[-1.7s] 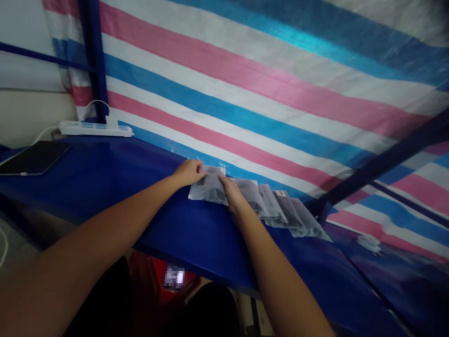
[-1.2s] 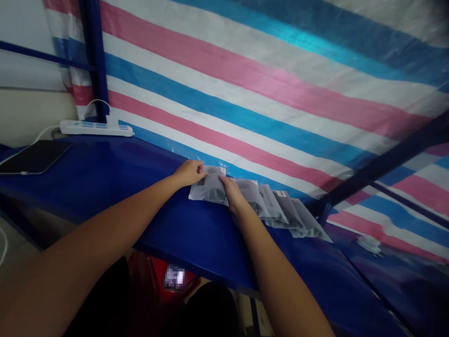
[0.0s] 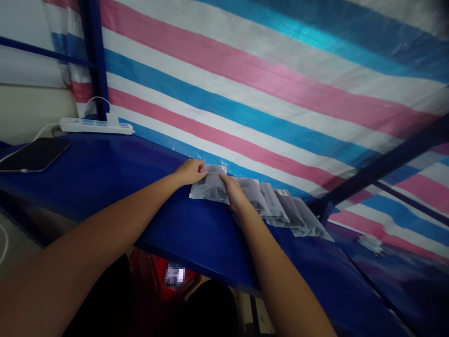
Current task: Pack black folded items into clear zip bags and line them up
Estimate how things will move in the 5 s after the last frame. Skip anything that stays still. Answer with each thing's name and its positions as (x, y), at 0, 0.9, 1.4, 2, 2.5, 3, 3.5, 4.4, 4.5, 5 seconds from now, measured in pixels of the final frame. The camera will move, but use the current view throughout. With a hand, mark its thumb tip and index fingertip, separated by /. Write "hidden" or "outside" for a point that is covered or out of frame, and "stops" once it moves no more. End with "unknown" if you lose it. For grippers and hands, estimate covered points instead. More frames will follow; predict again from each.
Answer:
clear zip bag with black folded item: (210, 184) (210, 181) (207, 176) (205, 164) (197, 165) (191, 166) (189, 165) (216, 169) stops
left hand: (208, 173)/(201, 174) (203, 164)/(198, 165) (200, 158)/(199, 161) (195, 151)/(196, 156) (226, 173)/(217, 191) (216, 178)/(220, 176) (213, 177)/(215, 175) (201, 160)/(202, 160) stops

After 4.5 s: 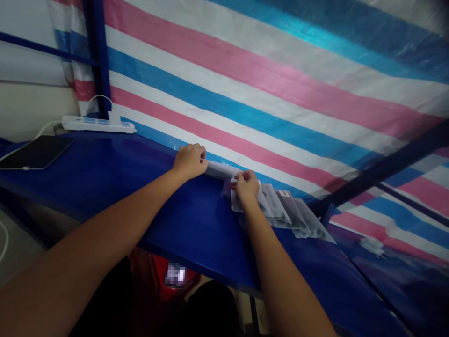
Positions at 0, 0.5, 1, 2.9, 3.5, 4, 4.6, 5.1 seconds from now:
left hand: (203, 160)/(203, 160) (201, 160)/(205, 160) (199, 158)/(206, 157) (205, 167)/(209, 166) (205, 168)/(211, 167) (206, 169)/(212, 167) (207, 171)/(211, 170) (209, 173)/(213, 172)
right hand: (239, 174)/(239, 175) (241, 174)/(242, 174) (240, 172)/(240, 173) (237, 176)/(242, 172) (237, 174)/(241, 174) (236, 175)/(238, 173) (228, 176)/(227, 172) (225, 177)/(223, 173)

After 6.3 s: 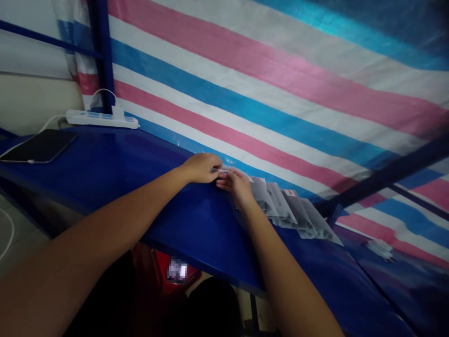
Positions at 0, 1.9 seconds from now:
left hand: (219, 172)/(219, 173) (215, 164)/(216, 165)
right hand: (226, 173)/(224, 172) (237, 172)/(236, 170)

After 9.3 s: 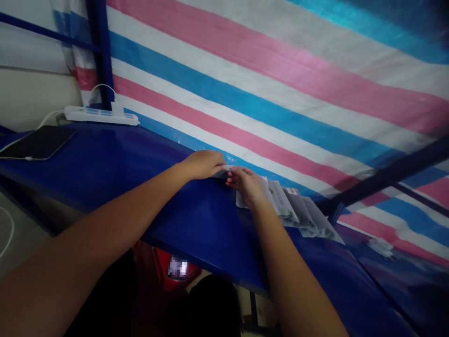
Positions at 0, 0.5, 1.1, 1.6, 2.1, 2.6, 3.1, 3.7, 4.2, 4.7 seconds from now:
left hand: (226, 168)/(223, 171) (226, 170)/(224, 172) (226, 170)/(224, 172) (226, 171)/(224, 172) (225, 171)/(222, 172) (225, 173)/(219, 175) (224, 171)/(220, 172) (222, 167)/(217, 170) (216, 160)/(212, 163) (228, 177)/(220, 176)
right hand: (231, 169)/(232, 170) (230, 169)/(229, 171) (231, 171)/(231, 171) (228, 170)/(228, 171) (232, 171)/(233, 172) (229, 173)/(229, 174) (236, 172)/(236, 173) (237, 171)/(238, 171) (245, 169)/(246, 170) (236, 170)/(240, 173)

